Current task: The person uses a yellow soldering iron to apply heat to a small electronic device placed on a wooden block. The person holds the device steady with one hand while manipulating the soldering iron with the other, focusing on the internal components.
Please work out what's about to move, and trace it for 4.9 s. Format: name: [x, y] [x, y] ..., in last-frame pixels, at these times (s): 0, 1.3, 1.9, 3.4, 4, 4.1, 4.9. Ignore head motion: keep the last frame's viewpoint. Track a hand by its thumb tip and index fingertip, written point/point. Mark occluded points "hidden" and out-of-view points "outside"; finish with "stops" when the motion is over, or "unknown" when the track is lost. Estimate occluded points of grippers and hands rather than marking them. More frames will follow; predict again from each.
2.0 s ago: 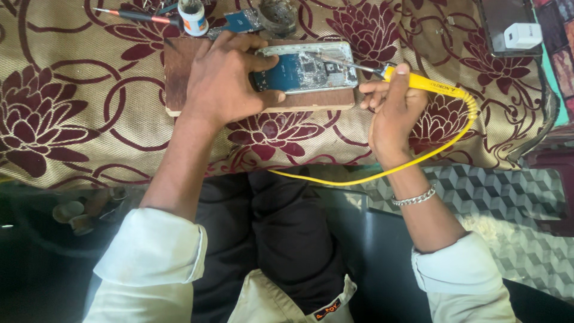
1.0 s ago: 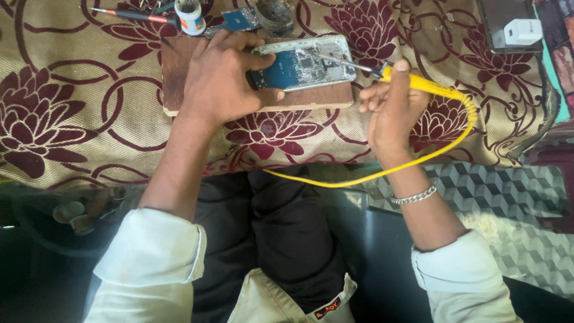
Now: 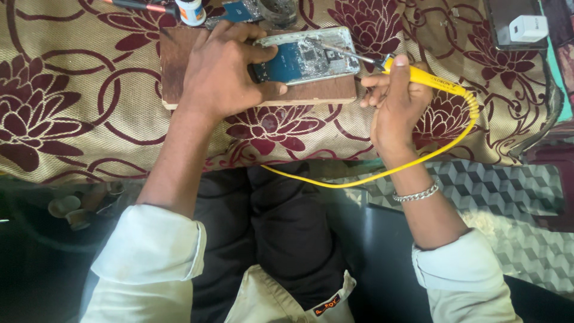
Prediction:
left hand: [279, 93]/[272, 53] [278, 92]/[270, 52] [277, 92]/[270, 52] [272, 87]/[269, 48] [266, 83]/[268, 44] [270, 82]/[269, 45] [276, 82]/[269, 44]
right hand: [403, 60]/[391, 72] [402, 61]/[390, 74] [406, 61]/[388, 74] [399, 57]/[387, 72] [409, 57]/[395, 70] [417, 56]/[400, 70] [404, 59]/[399, 70]

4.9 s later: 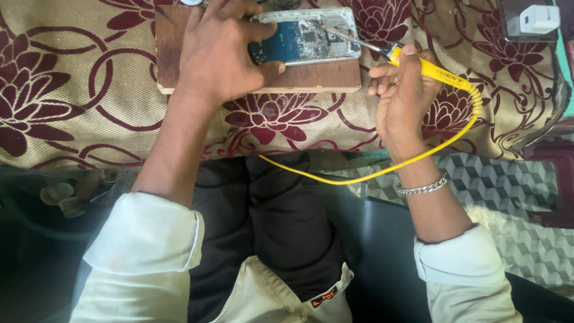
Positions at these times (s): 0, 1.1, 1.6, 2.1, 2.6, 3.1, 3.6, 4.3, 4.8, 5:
yellow soldering iron: [419, 66] [413, 69] [411, 70] [418, 68] [416, 68] [410, 66] [407, 69] [397, 82] [390, 86] [396, 84]
right hand: [411, 48]/[405, 59] [404, 48]/[392, 65] [406, 48]/[392, 63] [415, 46]/[393, 63] [411, 46]/[392, 60] [404, 46]/[388, 61] [401, 48]/[388, 62] [385, 62]/[378, 83] [375, 69]/[379, 89] [386, 65]/[384, 83]

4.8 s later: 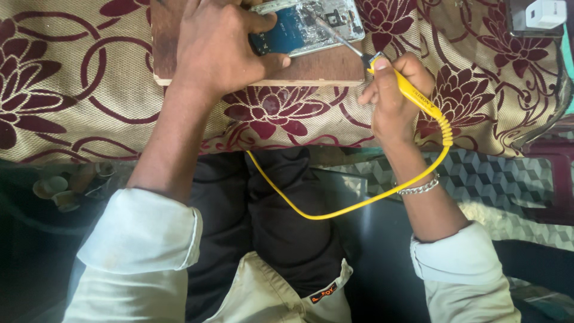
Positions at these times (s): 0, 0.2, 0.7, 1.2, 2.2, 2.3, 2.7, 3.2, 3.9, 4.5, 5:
yellow soldering iron: [396, 81] [403, 79] [403, 75] [405, 72] [413, 75] [411, 75] [400, 82] [398, 83] [397, 83] [405, 77] [412, 79]
left hand: [283, 65]/[270, 21] [283, 64]/[270, 21] [284, 65]/[271, 23] [284, 64]/[271, 22] [284, 62]/[271, 17] [283, 61]/[271, 17] [282, 61]/[269, 16] [283, 61]/[270, 19] [283, 61]/[269, 18] [282, 62]/[270, 18] [272, 55]/[267, 12]
right hand: [382, 62]/[385, 84] [394, 58]/[391, 78] [394, 54]/[391, 75] [394, 52]/[391, 72] [403, 52]/[400, 73] [401, 53]/[400, 75] [390, 60]/[389, 85] [389, 58]/[387, 84] [389, 56]/[380, 68] [407, 50]/[382, 69] [416, 50]/[395, 68]

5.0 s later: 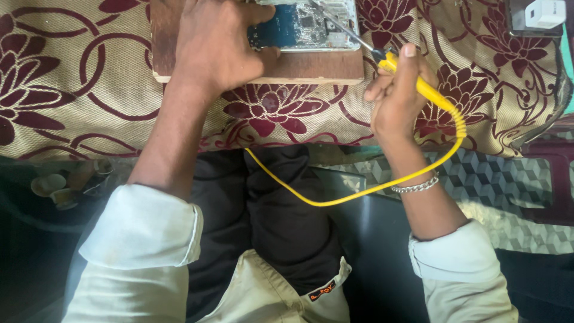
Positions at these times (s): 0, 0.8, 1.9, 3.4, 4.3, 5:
yellow soldering iron: [409, 78] [421, 79] [416, 84] [428, 69] [427, 75] [431, 74]
right hand: [413, 49]/[392, 67] [413, 57]/[406, 66] [410, 60]/[403, 72] [420, 48]/[409, 50] [423, 54]/[411, 58] [425, 50]/[414, 54]

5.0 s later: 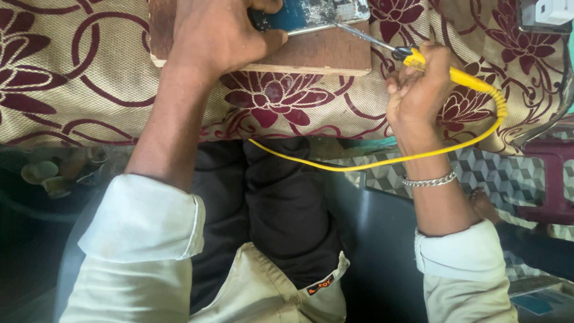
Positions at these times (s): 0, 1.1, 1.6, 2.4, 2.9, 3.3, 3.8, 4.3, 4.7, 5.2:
yellow soldering iron: [439, 70] [441, 60] [448, 60] [449, 63] [446, 62] [442, 64] [440, 65] [436, 67] [439, 69] [444, 63]
right hand: [433, 46]/[422, 49] [431, 38]/[423, 52] [435, 38]/[427, 54] [438, 40]/[431, 58] [434, 39]/[427, 53] [432, 40]/[423, 46] [433, 42]/[422, 45] [426, 44]/[418, 54] [432, 45]/[423, 50] [433, 40]/[424, 50]

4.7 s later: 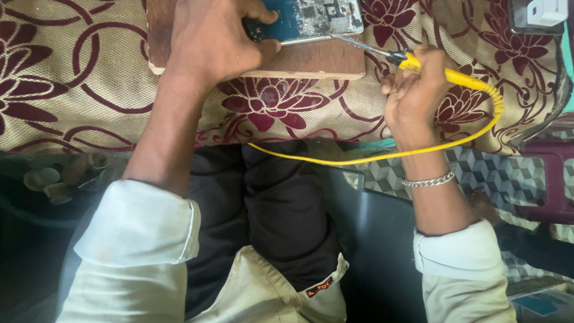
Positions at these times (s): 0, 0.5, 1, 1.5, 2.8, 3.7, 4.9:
yellow soldering iron: [434, 72] [439, 66] [443, 62] [441, 62] [429, 63] stops
opened phone with blue circuit board: [303, 17] [304, 17] [304, 17] [303, 16] [310, 27] stops
right hand: [426, 48]/[418, 53] [428, 43]/[420, 53] [431, 39]/[422, 53] [430, 37]/[422, 59] [427, 34]/[414, 51] [436, 30]/[412, 54] [430, 32]/[412, 50]

